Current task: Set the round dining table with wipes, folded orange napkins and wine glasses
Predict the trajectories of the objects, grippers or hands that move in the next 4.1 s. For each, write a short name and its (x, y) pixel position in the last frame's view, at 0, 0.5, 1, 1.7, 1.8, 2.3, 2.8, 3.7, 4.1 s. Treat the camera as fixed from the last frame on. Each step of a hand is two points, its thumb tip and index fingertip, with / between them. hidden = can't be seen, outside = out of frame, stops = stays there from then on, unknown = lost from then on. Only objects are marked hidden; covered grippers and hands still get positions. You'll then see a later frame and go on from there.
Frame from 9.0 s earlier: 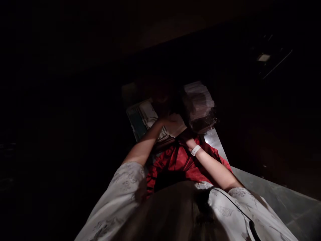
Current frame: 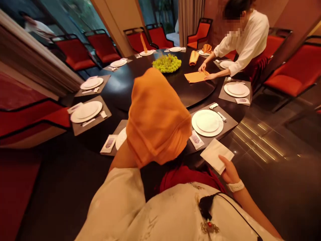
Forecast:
stack of white paper napkins: (217, 155) (189, 130) (171, 105) (162, 99) (159, 96) (166, 98) (167, 99) (172, 98) (165, 101)
single white paper napkin: hidden hidden hidden hidden hidden hidden hidden (143, 87) (159, 105)
right hand: (217, 156)/(217, 152) (189, 126)/(194, 127) (171, 103)/(174, 103) (173, 103)/(177, 102) (170, 103)/(175, 99) (169, 100)/(165, 102) (170, 99)/(166, 102) (171, 100)/(170, 99) (173, 104)/(166, 98)

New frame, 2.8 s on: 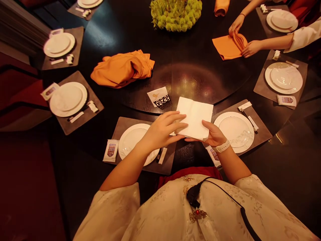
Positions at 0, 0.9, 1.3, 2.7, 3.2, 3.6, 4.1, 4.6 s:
stack of white paper napkins: (194, 118) (200, 116) (188, 116) hidden (209, 139) (199, 134) (190, 127) (198, 134)
single white paper napkin: hidden (162, 142) (186, 147) (192, 153) hidden hidden hidden hidden
left hand: (183, 135)/(187, 127) (137, 127)/(139, 122) (174, 140)/(176, 141) (196, 146)/(197, 148) unknown
right hand: (200, 121)/(189, 118) (202, 123)/(196, 113) (200, 122)/(189, 110) unknown

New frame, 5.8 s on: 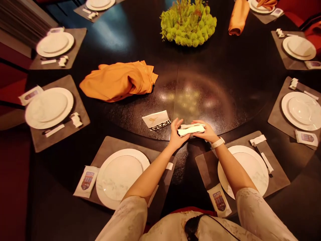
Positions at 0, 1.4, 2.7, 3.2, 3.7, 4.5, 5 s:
stack of white paper napkins: (191, 129) (190, 134) (200, 136) (197, 157) (192, 148) (191, 126) (187, 124)
white paper napkin with gold logo: (155, 119) (155, 119) (160, 128) (191, 155) hidden hidden hidden
left hand: (190, 134)/(180, 120) (183, 138)/(182, 135) (153, 139)/(156, 135) (184, 144)/(182, 143) (184, 140)/(187, 131) (184, 130)/(180, 124) (183, 130)/(175, 125)
right hand: (192, 135)/(192, 122) (194, 125)/(189, 129) (202, 137)/(203, 128) (192, 152)/(184, 139) (207, 132)/(188, 136) (195, 145)/(199, 117) (188, 133)/(191, 117)

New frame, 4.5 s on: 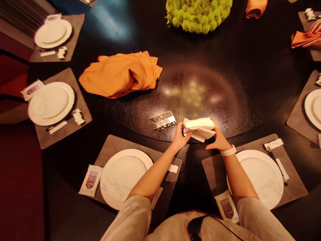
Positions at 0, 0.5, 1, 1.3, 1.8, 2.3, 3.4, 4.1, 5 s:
stack of white paper napkins: (199, 127) (195, 125) (195, 125) (196, 127) (200, 147) (204, 163) (204, 165) (205, 158) (200, 131)
black lattice napkin holder: (164, 121) (164, 121) (164, 121) (164, 121) (164, 121) (164, 121) (164, 121) (164, 121) (179, 129)
left hand: (192, 131)/(187, 124) (190, 131)/(181, 125) (189, 131)/(183, 125) (189, 128)/(183, 122) (182, 147)/(180, 137) (184, 169)/(183, 165) (185, 169)/(182, 165) (189, 159)/(188, 143) (179, 137)/(182, 136)
right hand: (204, 149)/(209, 118) (196, 135)/(200, 117) (194, 135)/(198, 116) (195, 133)/(195, 121) (208, 148)/(199, 141) (210, 168)/(205, 151) (215, 176)/(204, 153) (210, 161)/(207, 146) (201, 132)/(197, 125)

